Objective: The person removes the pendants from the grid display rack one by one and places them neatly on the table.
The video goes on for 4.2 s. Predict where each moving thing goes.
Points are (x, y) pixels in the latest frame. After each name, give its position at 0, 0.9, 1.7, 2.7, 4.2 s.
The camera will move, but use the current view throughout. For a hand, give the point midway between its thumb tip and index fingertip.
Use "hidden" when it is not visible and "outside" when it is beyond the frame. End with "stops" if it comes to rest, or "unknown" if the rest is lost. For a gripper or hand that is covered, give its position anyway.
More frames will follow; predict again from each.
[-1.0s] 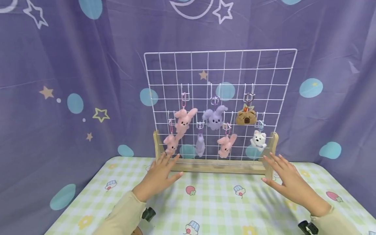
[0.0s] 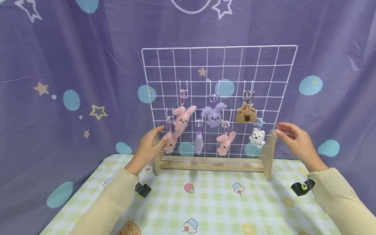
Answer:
pink plush bunny keychain: (170, 142) (170, 142) (170, 142) (170, 142) (159, 150)
left hand: (162, 132) (160, 123) (162, 122) (164, 124) (150, 126)
right hand: (273, 128) (275, 106) (273, 108) stops

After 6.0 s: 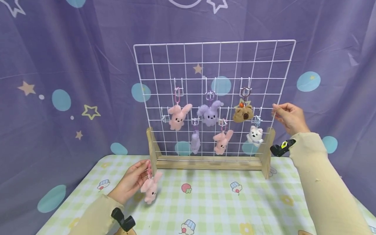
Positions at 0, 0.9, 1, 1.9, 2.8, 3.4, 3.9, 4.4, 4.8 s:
pink plush bunny keychain: (150, 189) (149, 186) (149, 185) (148, 176) (154, 180) (163, 183) (172, 183) (163, 183) (158, 185)
left hand: (145, 163) (143, 159) (142, 158) (139, 153) (145, 155) (156, 155) (163, 157) (151, 160) (143, 163)

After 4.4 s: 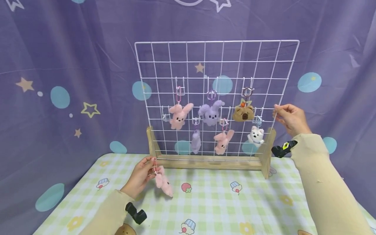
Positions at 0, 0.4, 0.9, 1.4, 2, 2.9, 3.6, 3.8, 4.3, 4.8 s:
pink plush bunny keychain: (163, 183) (158, 185) (152, 187) (155, 185) (156, 185) stops
left hand: (151, 159) (143, 162) (141, 165) (150, 162) (156, 162) (154, 131) (170, 96) (173, 95) (171, 92) (168, 86)

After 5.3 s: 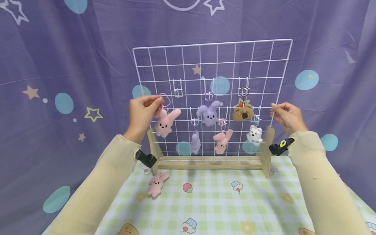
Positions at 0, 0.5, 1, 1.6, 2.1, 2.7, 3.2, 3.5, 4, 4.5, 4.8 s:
pink plush bunny keychain: (166, 122) (163, 141) (161, 160) (163, 178) (166, 188) (167, 192) (168, 189) (170, 188) stops
left hand: (158, 98) (155, 117) (154, 137) (156, 158) (158, 169) (159, 173) (160, 169) (162, 166) (167, 164) stops

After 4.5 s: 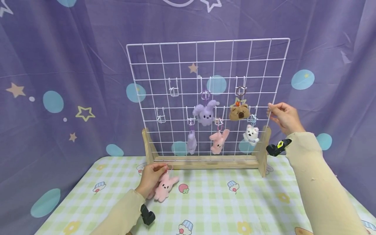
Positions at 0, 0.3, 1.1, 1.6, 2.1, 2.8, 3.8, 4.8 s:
purple plush bunny keychain: (192, 142) (192, 142) (192, 142) (192, 142) (192, 142) (192, 142) (184, 152) (176, 179)
left hand: (163, 166) (163, 167) (171, 143) (181, 128) (186, 126) (184, 125) (173, 135) (166, 161)

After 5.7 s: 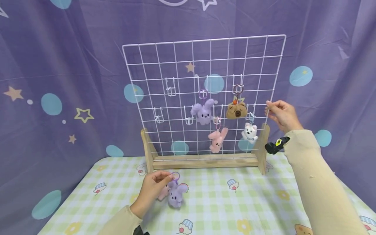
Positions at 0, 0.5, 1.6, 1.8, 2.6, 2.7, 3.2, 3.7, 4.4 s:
purple plush bunny keychain: (176, 195) (181, 191) (183, 188) stops
left hand: (169, 176) (179, 170) (177, 163) (178, 157) (186, 112) (186, 109) (189, 99) (194, 97) (197, 95)

